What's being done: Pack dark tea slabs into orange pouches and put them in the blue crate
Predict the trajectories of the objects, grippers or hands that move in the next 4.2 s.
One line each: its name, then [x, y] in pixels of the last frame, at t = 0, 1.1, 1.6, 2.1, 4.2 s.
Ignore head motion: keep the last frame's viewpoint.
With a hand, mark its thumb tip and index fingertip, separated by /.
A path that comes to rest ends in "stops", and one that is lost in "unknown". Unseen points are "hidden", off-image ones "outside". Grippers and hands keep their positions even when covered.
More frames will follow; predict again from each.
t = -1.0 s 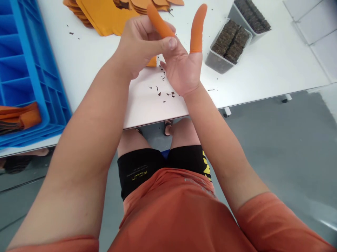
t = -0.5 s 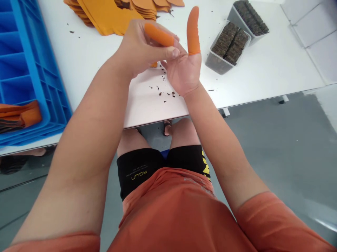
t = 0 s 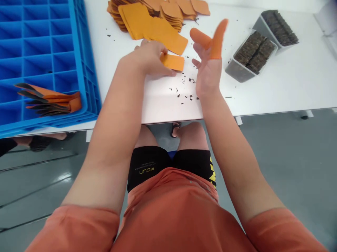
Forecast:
orange pouch: hidden [178, 33] [188, 39] [186, 36] [187, 44]
right hand: [213, 27]/[193, 33] [195, 43]/[201, 34] [195, 46]/[196, 42] [192, 41]/[196, 42] [195, 52]/[189, 28]

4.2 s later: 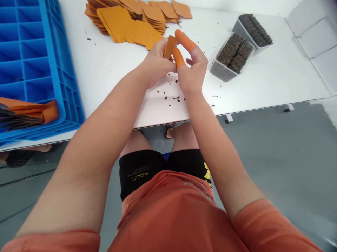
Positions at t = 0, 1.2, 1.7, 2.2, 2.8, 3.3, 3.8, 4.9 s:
orange pouch: [170, 48] [164, 56] [165, 58] [163, 62] [167, 58] [161, 56] [161, 55] [166, 53]
left hand: [175, 73]/[180, 56] [166, 72]/[177, 54] [168, 73]/[180, 46] [166, 82]/[162, 65] [169, 80]/[173, 47] [152, 34]/[160, 43] [155, 38]/[149, 50] [157, 35]/[153, 46]
right hand: [178, 56]/[170, 32] [176, 78]/[168, 58] [174, 73]/[166, 63] [177, 67]/[170, 59] [172, 81]/[169, 75] [172, 80]/[170, 79] [162, 83]/[162, 81] [159, 77]/[165, 73]

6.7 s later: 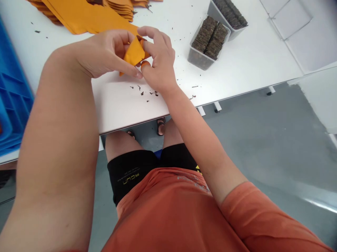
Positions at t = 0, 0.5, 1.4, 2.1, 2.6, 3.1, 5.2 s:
orange pouch: [134, 52] [132, 42] hidden [133, 40] [134, 45] [133, 43] [118, 13]
right hand: [150, 68]/[135, 58] [156, 61]/[139, 47] [160, 44]/[152, 32] [210, 55]/[219, 31] [212, 54]/[214, 34] [212, 52]/[214, 45] [153, 36]/[156, 31]

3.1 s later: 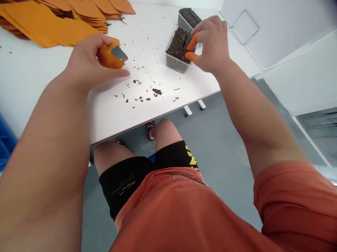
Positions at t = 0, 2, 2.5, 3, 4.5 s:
orange pouch: [112, 55] [93, 29] [107, 46] [95, 39] hidden
left hand: [130, 77]/[119, 55] [122, 63]/outside [128, 74]/[105, 21] [115, 57]/[100, 20] unknown
right hand: [186, 58]/[187, 53] [130, 48]/[133, 44] unknown

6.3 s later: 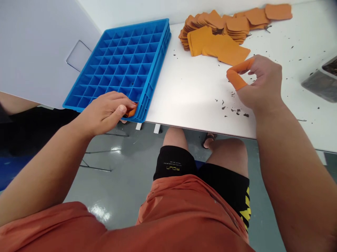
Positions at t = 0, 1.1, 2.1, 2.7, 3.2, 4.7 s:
left hand: [126, 107]/[135, 109] [148, 116]/[141, 104] [142, 103]/[133, 78] [143, 116]/[134, 109] [144, 120]/[135, 110] unknown
right hand: [230, 77]/[228, 75] [224, 81]/[222, 81] [223, 80]/[221, 76] [223, 82]/[222, 79] [224, 83]/[222, 79] [223, 87]/[221, 82]

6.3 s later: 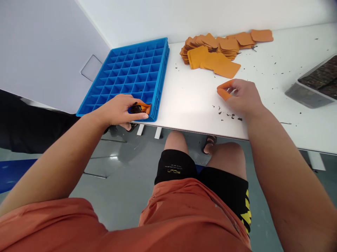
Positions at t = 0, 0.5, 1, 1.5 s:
left hand: [148, 116]/[143, 111] [153, 121]/[146, 113] [156, 123]/[149, 108] [166, 108]/[159, 90]

